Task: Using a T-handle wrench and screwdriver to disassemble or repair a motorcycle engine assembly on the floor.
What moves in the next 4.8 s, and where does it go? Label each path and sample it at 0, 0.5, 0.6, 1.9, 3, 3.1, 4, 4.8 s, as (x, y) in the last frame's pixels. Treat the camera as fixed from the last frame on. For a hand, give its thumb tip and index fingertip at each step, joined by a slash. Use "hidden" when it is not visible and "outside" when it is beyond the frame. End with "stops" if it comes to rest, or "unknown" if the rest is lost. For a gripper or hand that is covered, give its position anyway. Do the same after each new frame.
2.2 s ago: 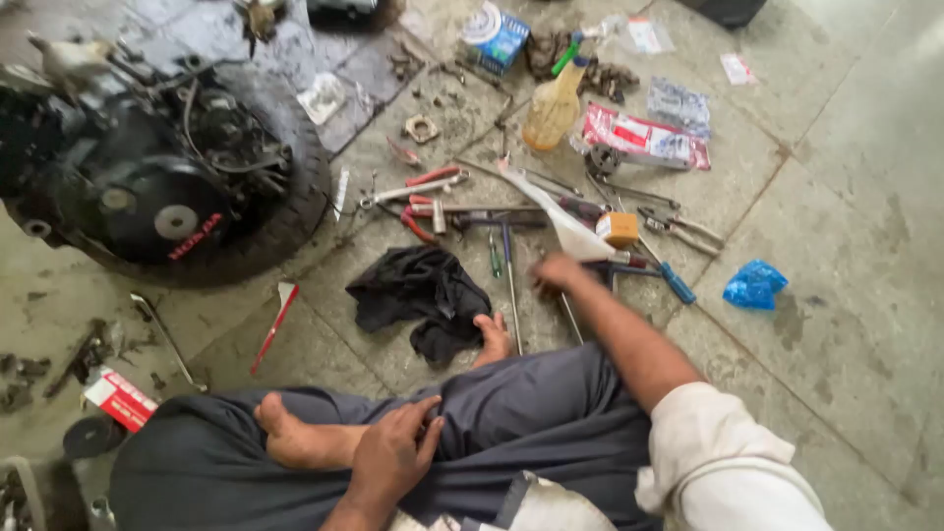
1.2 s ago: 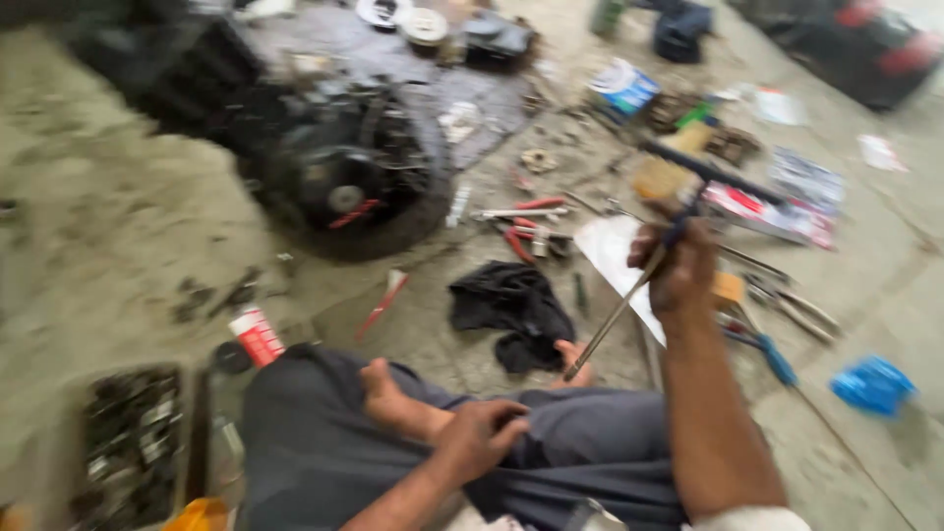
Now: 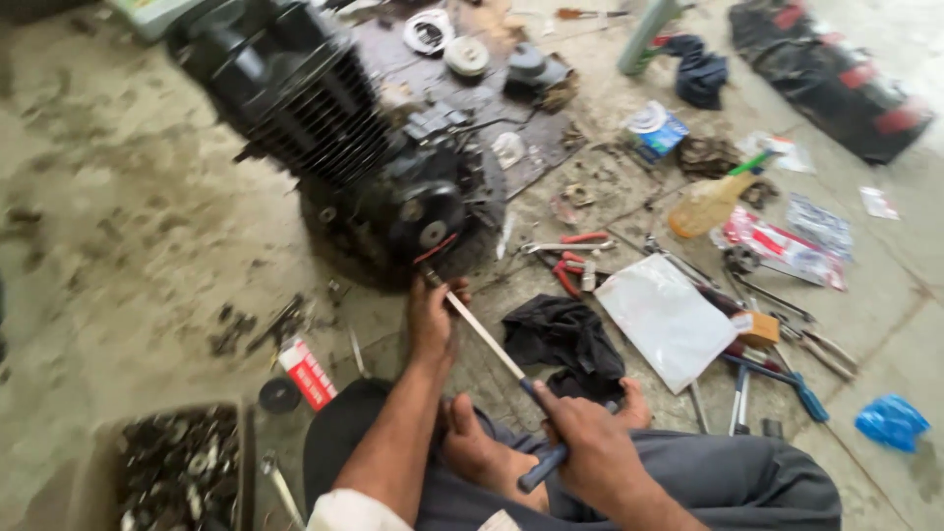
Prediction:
T-handle socket wrench with blue grip: (504, 360) (507, 340) (505, 338) (519, 338) (518, 353) (520, 351) (517, 351) (512, 351)
left hand: (444, 281)/(441, 262) (453, 278)/(437, 253) (467, 289)/(469, 280) (540, 363)/(529, 326) (530, 354)/(529, 334) (527, 349)/(527, 331) (517, 342)/(520, 327) (510, 339)/(511, 322)
right hand: (553, 431)/(543, 381) (556, 390)/(539, 372) (561, 378)/(540, 367) (608, 436)/(626, 409) (583, 432)/(599, 402) (623, 429)/(635, 407) (605, 430)/(616, 399) (661, 432)/(636, 443)

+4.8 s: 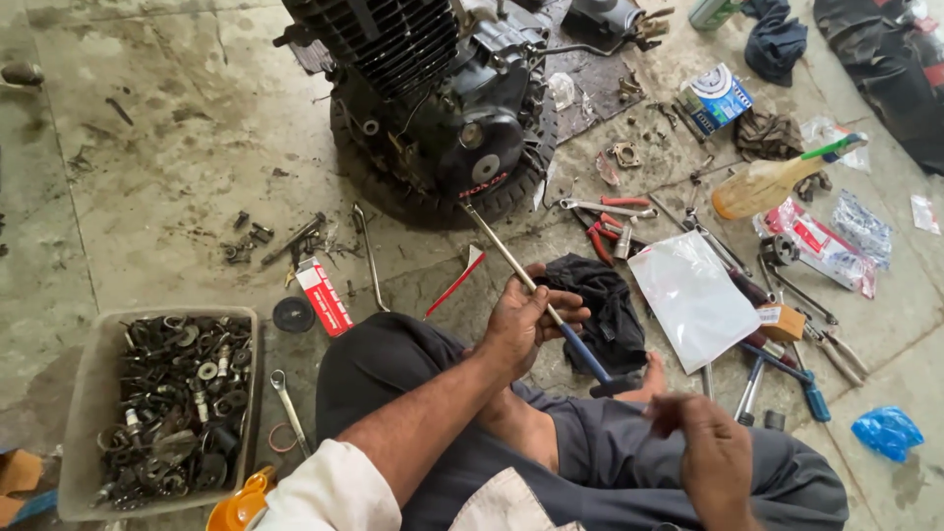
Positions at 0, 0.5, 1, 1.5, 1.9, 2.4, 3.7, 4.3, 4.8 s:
T-handle socket wrench with blue grip: (541, 299) (538, 308) (552, 306) (542, 302) (543, 299) (545, 300) (673, 160) (681, 169) (699, 153)
left hand: (542, 287)/(543, 270) (518, 258)/(514, 240) (489, 219)/(483, 196) (476, 211)/(477, 196) (477, 213)/(477, 197) (482, 210)/(481, 198) (608, 99)/(588, 67) (722, 219)/(744, 162) (752, 179)/(747, 130)
right hand: (690, 399)/(657, 406) (612, 361)/(557, 361) (590, 376)/(581, 352) (595, 384)/(582, 324) (573, 367)/(576, 315) (573, 368)/(576, 323) (755, 274)/(758, 212) (849, 230)/(755, 247) outside/(888, 428)

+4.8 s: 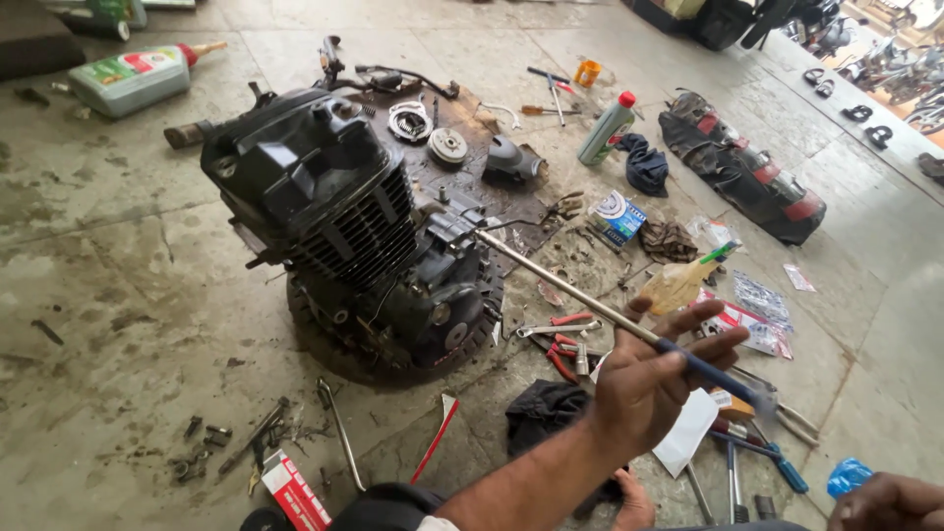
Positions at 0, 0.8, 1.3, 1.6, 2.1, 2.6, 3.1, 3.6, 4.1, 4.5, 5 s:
T-handle socket wrench with blue grip: (627, 323) (617, 326) (616, 327) (609, 319) (621, 321) (604, 312) (613, 314) (610, 311) (602, 315) (607, 314) (611, 316)
left hand: (676, 345)/(658, 299) (639, 333)/(642, 320) (628, 325)/(636, 311) (623, 321)/(633, 305) (625, 316)/(632, 297) (617, 308)/(627, 291) (617, 306)/(625, 289) (622, 309)/(627, 294) (612, 311)/(613, 298) (608, 311)/(611, 301) (615, 311)/(619, 295)
right hand: (925, 503)/(851, 516) (742, 415)/(773, 374) (777, 441)/(788, 417) (747, 424)/(762, 382) (779, 424)/(785, 401) (735, 382)/(728, 406) (733, 415)/(743, 390) (799, 360)/(725, 399) (753, 391)/(760, 389) (732, 381)/(740, 376) (667, 400)/(676, 345)

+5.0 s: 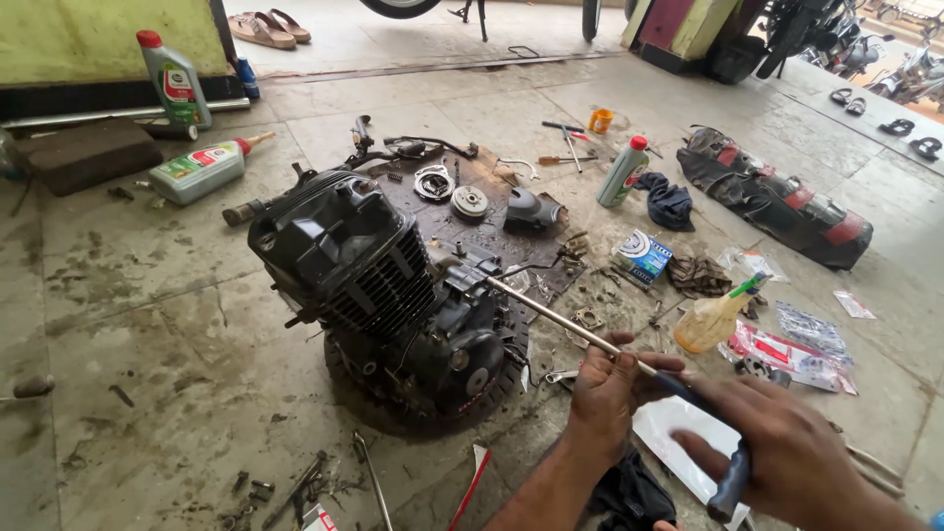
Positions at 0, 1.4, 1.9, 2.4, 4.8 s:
left hand: (625, 351)/(630, 335) (588, 329)/(555, 303) (588, 330)/(546, 300) (591, 332)/(564, 305) (655, 385)/(635, 342)
right hand: (686, 442)/(689, 383) (730, 434)/(682, 374) (682, 441)/(678, 371) (701, 437)/(697, 396) unknown

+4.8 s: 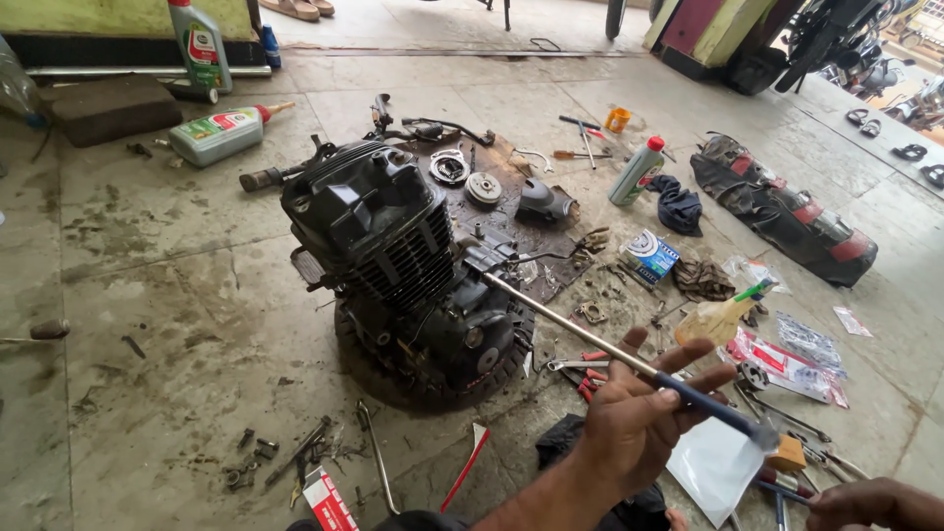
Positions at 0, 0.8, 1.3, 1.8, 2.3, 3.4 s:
T-handle socket wrench with blue grip: (627, 360) (621, 365) (618, 361) (618, 365) (602, 367) (603, 378)
left hand: (666, 372)/(648, 330) (635, 358)/(633, 321) (632, 358)/(608, 328) (641, 363)/(613, 319) (628, 353)/(607, 322) (628, 373)/(547, 339)

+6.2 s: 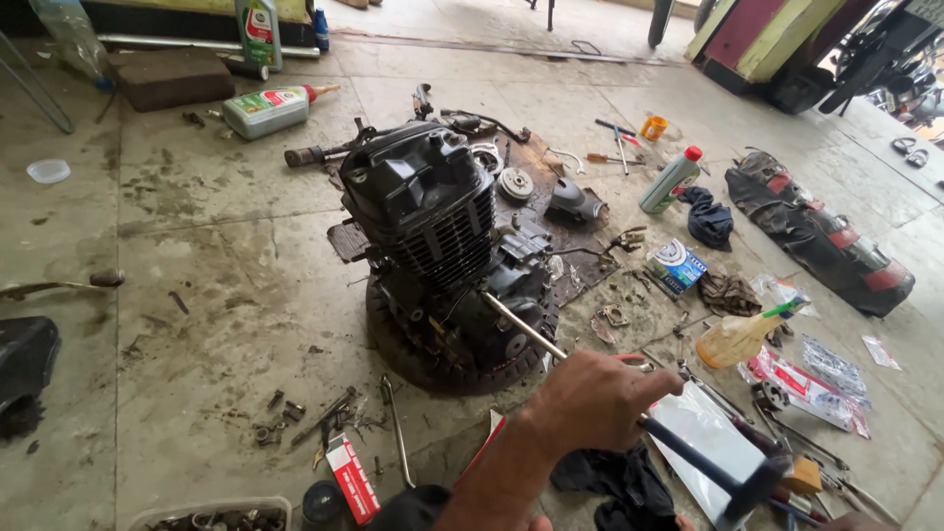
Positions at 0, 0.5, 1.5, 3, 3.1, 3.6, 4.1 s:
T-handle socket wrench with blue grip: (608, 391) (603, 391) (599, 392) (587, 380) (590, 382) (592, 453) (563, 451)
left hand: (653, 405)/(664, 389) (652, 407)/(669, 377) (643, 394)/(663, 374) (635, 395)/(635, 345) (644, 403)/(644, 362) (614, 455)/(629, 438) (571, 435)/(595, 417)
right hand: (872, 485)/(862, 474) (751, 508)/(755, 470) (770, 507)/(765, 460) (699, 461)/(691, 468) (699, 466)/(690, 449) outside/(644, 488) outside/(618, 493)

